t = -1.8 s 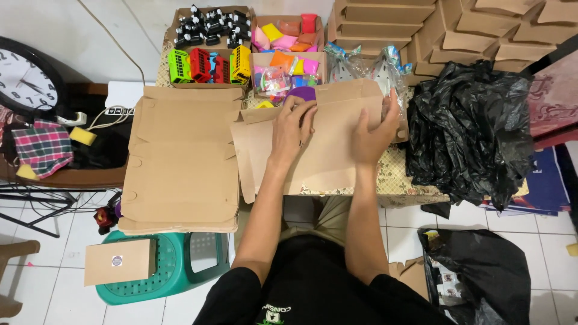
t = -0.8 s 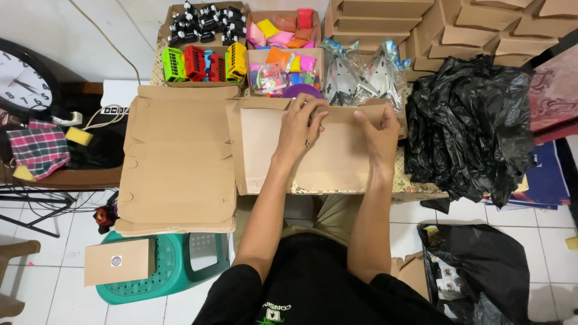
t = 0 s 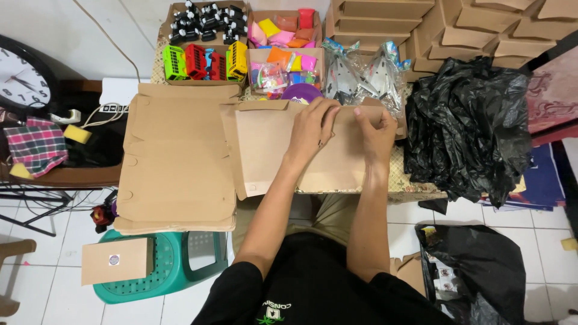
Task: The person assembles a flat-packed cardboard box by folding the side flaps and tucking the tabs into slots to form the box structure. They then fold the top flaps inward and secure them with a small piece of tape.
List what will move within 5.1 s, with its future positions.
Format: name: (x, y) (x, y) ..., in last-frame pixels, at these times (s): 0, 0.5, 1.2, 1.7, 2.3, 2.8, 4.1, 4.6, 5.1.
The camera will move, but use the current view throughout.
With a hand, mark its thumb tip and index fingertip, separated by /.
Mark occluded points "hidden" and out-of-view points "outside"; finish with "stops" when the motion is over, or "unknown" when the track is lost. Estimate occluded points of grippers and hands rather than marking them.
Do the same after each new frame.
brown cardboard box blank: (305, 148) (305, 146) (305, 149) (316, 126) (337, 92) (325, 85) (294, 106) (289, 115) (292, 114)
left hand: (337, 109)/(340, 106) (346, 106)/(347, 102) (359, 112)/(362, 108) (337, 108)/(346, 98) (287, 104)/(263, 94) (273, 90)/(247, 86) (330, 79)/(334, 75) (338, 95)/(348, 93) (357, 108)/(352, 98)
right hand: (351, 110)/(359, 113) (375, 105)/(372, 98) (368, 108)/(369, 106) (389, 109)/(391, 108) (413, 113)/(405, 109) (398, 119)/(403, 104) (385, 110)/(394, 85) (371, 107)/(368, 100) (374, 95)/(377, 90)

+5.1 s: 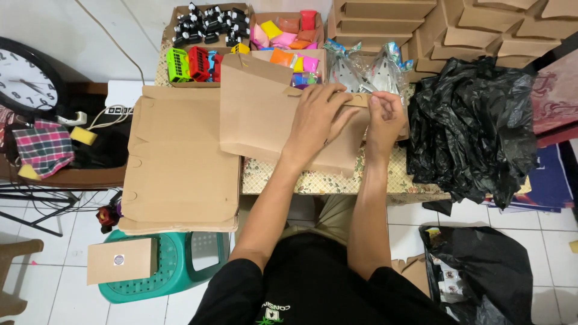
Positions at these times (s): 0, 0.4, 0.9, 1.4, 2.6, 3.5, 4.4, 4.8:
brown cardboard box blank: (292, 116) (298, 113) (302, 116) (307, 115) (315, 143) (316, 146) (320, 146) (323, 149)
left hand: (356, 109)/(351, 99) (360, 99)/(361, 89) (341, 97)/(340, 84) (345, 94)/(346, 88) (268, 101)/(262, 95) (314, 113)/(316, 115) (295, 107)/(296, 110) (298, 116)/(292, 99)
right hand: (373, 96)/(376, 92) (378, 87)/(378, 85) (367, 96)/(367, 95) (360, 90)/(353, 93) (321, 106)/(317, 106) (321, 112)/(317, 108) (328, 110)/(320, 108) (314, 109)/(312, 109)

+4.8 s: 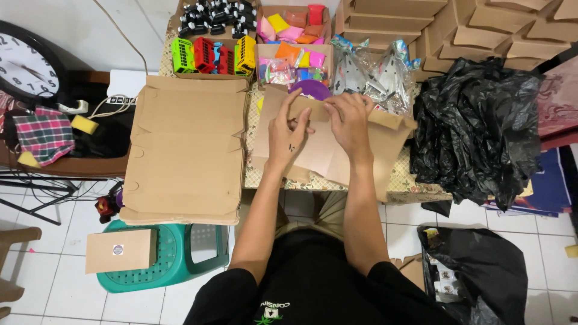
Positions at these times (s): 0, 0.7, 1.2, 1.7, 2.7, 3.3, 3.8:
brown cardboard box blank: (331, 144) (343, 147) stops
left hand: (308, 110)/(301, 92) (301, 109)/(308, 98) (300, 110)/(300, 100) (298, 106)/(285, 90) (292, 107)/(286, 96) (299, 107)/(297, 100) (281, 105)/(291, 95)
right hand: (324, 103)/(321, 104) (327, 103)/(324, 105) (332, 100)/(324, 100) (330, 103)/(323, 104) (310, 106)/(310, 106) (311, 106)/(310, 106) (311, 110)/(304, 103)

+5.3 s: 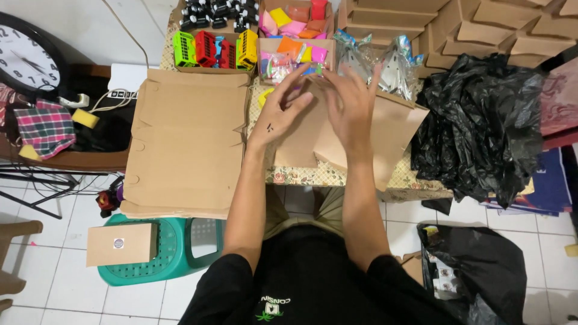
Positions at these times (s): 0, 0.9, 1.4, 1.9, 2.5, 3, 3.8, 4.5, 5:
brown cardboard box blank: (341, 131) (308, 118) (309, 122) (308, 123) (307, 121) (305, 123) (301, 94) (286, 77) (288, 72)
left hand: (314, 95)/(310, 65) (276, 70)/(269, 58) (271, 63)/(251, 41) (268, 69)/(270, 54) (273, 69)/(265, 56) (270, 68)/(272, 67) (290, 61)/(267, 35) (343, 34)/(333, 24) (334, 30)/(334, 28)
right hand: (326, 87)/(322, 71) (363, 86)/(375, 51) (362, 86)/(358, 64) (360, 84)/(352, 61) (356, 80)/(350, 60) (366, 72)/(354, 58) (348, 59)/(355, 41) (332, 35)/(335, 10) (346, 34)/(358, 9)

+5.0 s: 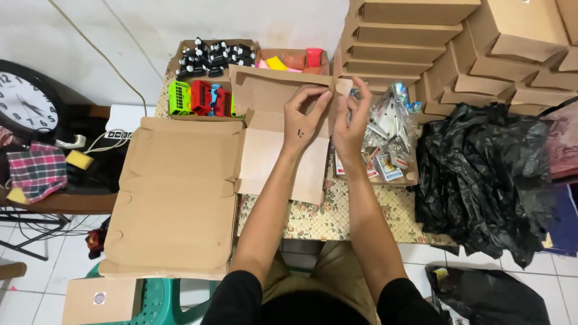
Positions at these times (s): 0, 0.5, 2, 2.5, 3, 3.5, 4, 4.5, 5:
left hand: (331, 94)/(330, 91) (326, 98)/(326, 93) (328, 102)/(327, 97) (324, 100)/(324, 95) (323, 105)/(322, 96) (321, 103)/(323, 95) (322, 99)/(325, 94) (321, 99)/(323, 93) (317, 102)/(322, 96)
right hand: (342, 97)/(354, 74) (338, 100)/(336, 93) (335, 98)/(334, 95) (333, 98)/(332, 96) (328, 101)/(329, 100) (327, 103)/(330, 101) (329, 102)/(330, 103) (324, 103)/(324, 103) (319, 109)/(321, 104)

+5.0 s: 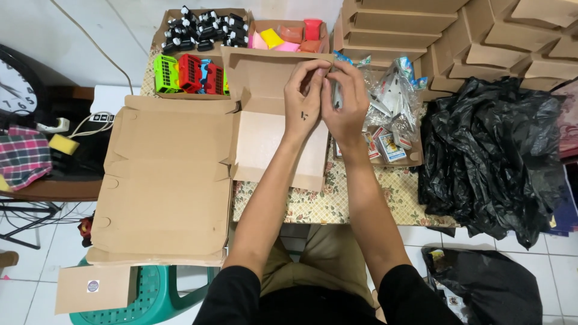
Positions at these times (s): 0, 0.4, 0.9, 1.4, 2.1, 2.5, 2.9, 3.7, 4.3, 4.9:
brown cardboard box blank: (280, 117) (284, 123) (289, 127) (287, 125) (320, 121) (322, 122) (310, 107) (349, 105) (369, 114) (368, 115)
left hand: (324, 74)/(329, 67) (327, 76)/(330, 67) (333, 78)/(334, 68) (344, 92)/(342, 72) (281, 67)/(259, 37) (279, 63)/(274, 53) (245, 60)/(253, 47) (306, 69)/(306, 52) (330, 83)/(328, 68) (326, 77)/(326, 75)
right hand: (325, 82)/(328, 76) (332, 79)/(334, 66) (347, 73)/(350, 58) (343, 75)/(343, 58) (391, 62)/(378, 54) (388, 63)/(378, 47) (389, 68)/(406, 46) (316, 89)/(328, 54) (334, 79)/(341, 62) (342, 78)/(350, 73)

